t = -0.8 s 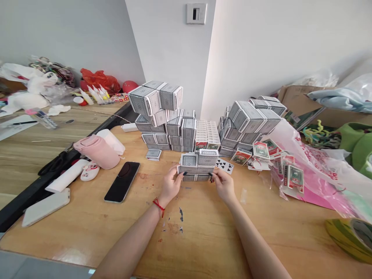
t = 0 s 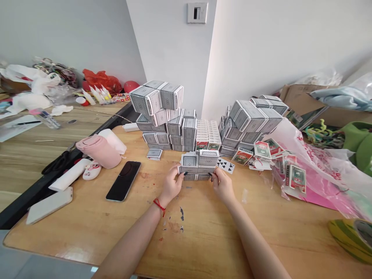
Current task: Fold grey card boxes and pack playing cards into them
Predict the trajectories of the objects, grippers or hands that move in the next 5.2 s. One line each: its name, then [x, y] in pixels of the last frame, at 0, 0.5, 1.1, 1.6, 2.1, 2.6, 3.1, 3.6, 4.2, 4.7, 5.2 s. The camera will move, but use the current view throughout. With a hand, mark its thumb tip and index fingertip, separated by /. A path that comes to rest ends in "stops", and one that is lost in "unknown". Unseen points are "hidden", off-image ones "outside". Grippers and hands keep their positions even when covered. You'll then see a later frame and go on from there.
grey folded playing-card box: [198, 165] [198, 165] [199, 165] [199, 165] [199, 164] [199, 165] [201, 182] [203, 170] [202, 164] [205, 164] [200, 164]
left hand: [183, 174]/[185, 170] [183, 173]/[186, 171] [188, 176]/[185, 164] [187, 173]/[189, 169] [189, 175]/[190, 171] [188, 173]/[189, 170] [187, 182]/[191, 177] [193, 183]/[192, 170] [196, 183]/[194, 172] [195, 182]/[198, 177] [190, 178]/[193, 172]
right hand: [213, 174]/[213, 179] [213, 175]/[211, 180] [209, 175]/[209, 179] [208, 176]/[207, 177] [208, 175]/[204, 173] [208, 175]/[205, 175] [208, 188]/[207, 188] [210, 180]/[210, 178] [194, 187]/[222, 165] [196, 186]/[220, 165] [201, 186]/[209, 174]

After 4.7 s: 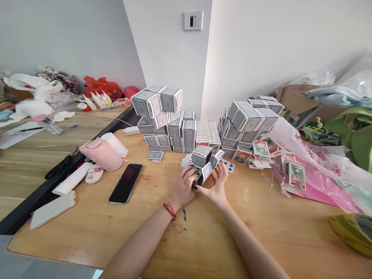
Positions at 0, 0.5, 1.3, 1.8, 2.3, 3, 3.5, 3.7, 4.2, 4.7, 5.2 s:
grey folded playing-card box: [205, 164] [201, 164] [200, 165] [199, 162] [198, 161] [196, 161] [194, 162] [189, 164] [186, 162] stops
left hand: [196, 182]/[199, 176] [191, 178]/[194, 172] [189, 178]/[193, 173] [190, 178]/[193, 173] [190, 177]/[191, 171] [191, 177]/[194, 172] [194, 183]/[187, 166] [188, 176]/[181, 166] [188, 172]/[185, 163] stops
right hand: [197, 185]/[220, 165] [202, 186]/[210, 173] [205, 180]/[206, 186] [199, 177]/[198, 177] [198, 175]/[211, 160] [199, 173]/[197, 164] [201, 177]/[202, 168] [199, 180]/[200, 169] [200, 181]/[198, 172] stops

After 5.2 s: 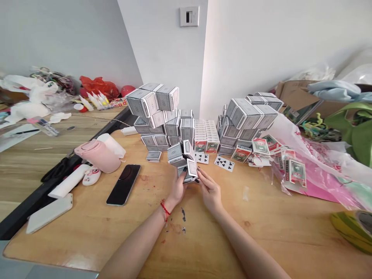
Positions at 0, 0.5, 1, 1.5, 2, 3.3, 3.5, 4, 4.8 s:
grey folded playing-card box: [184, 160] [185, 161] [185, 162] [185, 161] [198, 167] [200, 164] [200, 165] [202, 164] [203, 162]
left hand: [187, 171]/[185, 162] [188, 170]/[191, 167] [187, 171]/[185, 161] [186, 170]/[191, 166] [191, 178]/[193, 166] [201, 183]/[187, 164] [200, 183]/[187, 164] [201, 184]/[191, 164] [200, 183]/[200, 179]
right hand: [200, 181]/[197, 172] [199, 182]/[197, 173] [199, 182]/[198, 172] [198, 181]/[197, 173] [201, 184]/[214, 159] unknown

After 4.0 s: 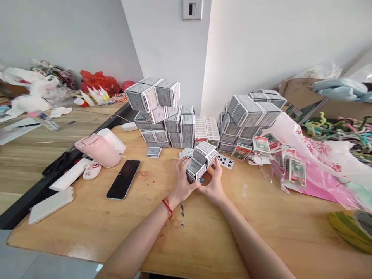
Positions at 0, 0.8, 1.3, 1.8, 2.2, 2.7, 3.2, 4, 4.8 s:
left hand: [200, 180]/[191, 160] [199, 179]/[199, 176] [197, 179]/[199, 176] [199, 181]/[201, 177] [192, 173]/[187, 160] [195, 175]/[185, 159] [196, 178]/[188, 160] [191, 172]/[197, 169] [185, 166]/[185, 159]
right hand: [195, 185]/[216, 159] [197, 180]/[216, 160] [197, 179]/[217, 160] [198, 178]/[220, 159] [196, 180]/[217, 158] [196, 180]/[215, 159] [197, 181]/[215, 159] [205, 173]/[214, 160] [203, 175]/[213, 157]

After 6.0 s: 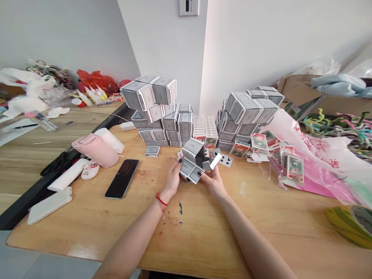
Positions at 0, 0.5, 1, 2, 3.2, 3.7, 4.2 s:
left hand: [181, 163]/[187, 164] [181, 163]/[184, 171] [186, 165]/[188, 161] [187, 165]/[188, 160] [183, 166]/[184, 159] [184, 170]/[187, 161] [172, 169]/[179, 165]

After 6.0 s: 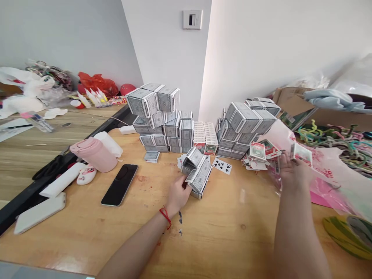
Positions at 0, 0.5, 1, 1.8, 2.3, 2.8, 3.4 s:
left hand: [189, 184]/[192, 181] [193, 184]/[194, 176] [201, 191]/[206, 180] [198, 188]/[198, 175] [198, 188]/[198, 174] [198, 188]/[186, 167] [200, 188]/[187, 166]
right hand: [291, 154]/[289, 157] [228, 172]/[231, 165] [208, 181]/[212, 169] [209, 178]/[206, 173] [208, 178]/[204, 172] [206, 179]/[203, 171] [210, 177]/[202, 172]

